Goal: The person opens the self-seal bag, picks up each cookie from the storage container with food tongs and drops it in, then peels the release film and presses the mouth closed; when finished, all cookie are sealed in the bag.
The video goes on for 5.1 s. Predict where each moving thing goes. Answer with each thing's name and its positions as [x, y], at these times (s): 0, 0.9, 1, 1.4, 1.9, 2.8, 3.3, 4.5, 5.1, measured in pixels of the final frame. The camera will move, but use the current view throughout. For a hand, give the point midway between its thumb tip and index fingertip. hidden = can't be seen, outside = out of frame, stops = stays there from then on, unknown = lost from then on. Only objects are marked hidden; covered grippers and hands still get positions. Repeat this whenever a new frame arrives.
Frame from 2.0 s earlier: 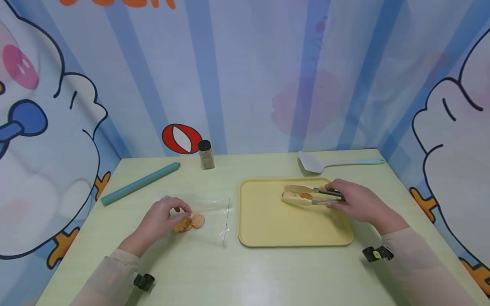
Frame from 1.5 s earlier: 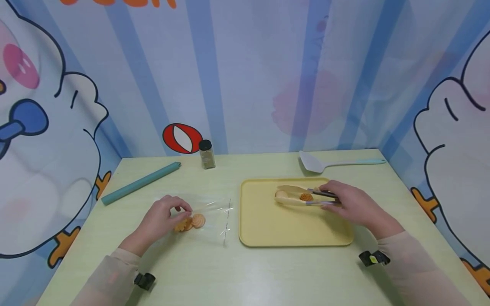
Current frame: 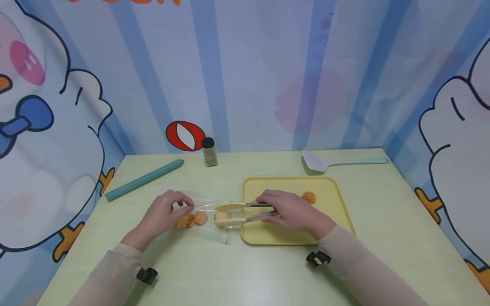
yellow food tongs: [247, 212] [226, 211] [225, 211] [221, 209] [244, 210] [305, 203] [330, 200] [338, 206] [315, 207]
pale round cookie: [222, 218] [200, 215] [198, 214] stops
golden patterned round cookie: [309, 198] [309, 198] [309, 198] [309, 198] [309, 198] [309, 198] [309, 198] [307, 197] [283, 200]
right hand: [256, 207] [235, 206] [234, 206] [231, 205] [253, 206] [310, 202] [334, 202] [340, 207] [318, 206]

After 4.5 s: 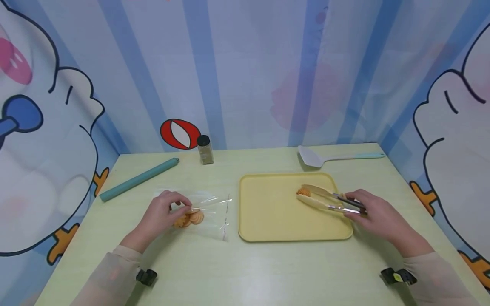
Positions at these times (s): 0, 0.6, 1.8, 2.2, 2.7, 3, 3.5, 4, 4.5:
yellow food tongs: [334, 201] [308, 201] [239, 211] [227, 212] [222, 212] [223, 212] [245, 210] [287, 210] [331, 198]
golden patterned round cookie: [303, 193] [280, 197] [213, 213] [199, 214] [194, 216] [194, 217] [194, 222] stops
right hand: [336, 202] [314, 201] [249, 206] [238, 206] [231, 206] [233, 207] [255, 206] [291, 207] [330, 200]

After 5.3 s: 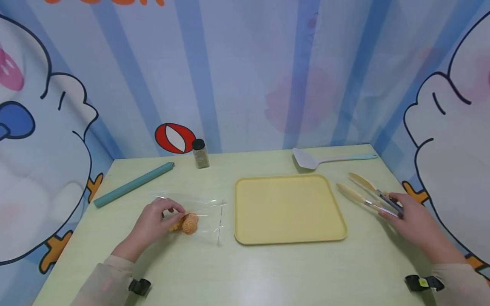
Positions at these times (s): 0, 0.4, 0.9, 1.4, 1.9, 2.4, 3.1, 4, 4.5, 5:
yellow food tongs: [373, 198] [377, 201] [376, 203] [372, 210] stops
left hand: [189, 209] [188, 209] [188, 210] [189, 209] [189, 207] [189, 207] [198, 205] [211, 200] stops
right hand: [372, 199] [377, 203] [375, 204] [350, 194] [302, 188] [260, 196] [229, 196] [223, 196] stops

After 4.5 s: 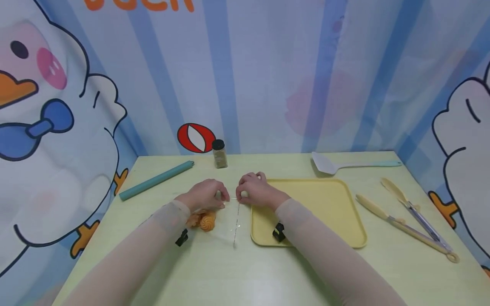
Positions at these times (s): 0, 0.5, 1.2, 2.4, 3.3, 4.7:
thin release film strip: [237, 223] [237, 223] [236, 223] [237, 224] [235, 223] [255, 232]
right hand: [240, 197] [240, 198] [241, 199] [241, 199] [247, 199] [276, 232]

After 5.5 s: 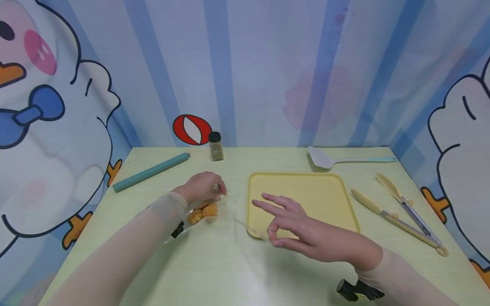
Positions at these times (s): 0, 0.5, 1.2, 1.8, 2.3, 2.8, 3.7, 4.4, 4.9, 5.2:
clear self-seal bag with cookies: [204, 212] [205, 214] [205, 214] [205, 214] [204, 211] [206, 211] [201, 213] [193, 218] stops
thin release film strip: [251, 229] [257, 251] [264, 254] stops
left hand: [224, 194] [224, 195] [225, 194] [225, 194] [222, 183] [220, 185] [209, 182] [187, 187] [180, 190] [180, 189]
right hand: [271, 237] [278, 251] [293, 251] [294, 244] [285, 231] [274, 219] [256, 198] [232, 193] [222, 191] [220, 189]

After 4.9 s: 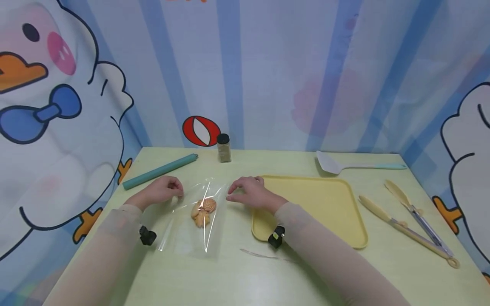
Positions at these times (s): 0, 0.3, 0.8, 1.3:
clear self-seal bag with cookies: [196, 217] [196, 218] [198, 218] [207, 195]
left hand: [187, 190] [188, 189] [188, 187] [189, 176]
right hand: [229, 193] [227, 190] [228, 191] [237, 180]

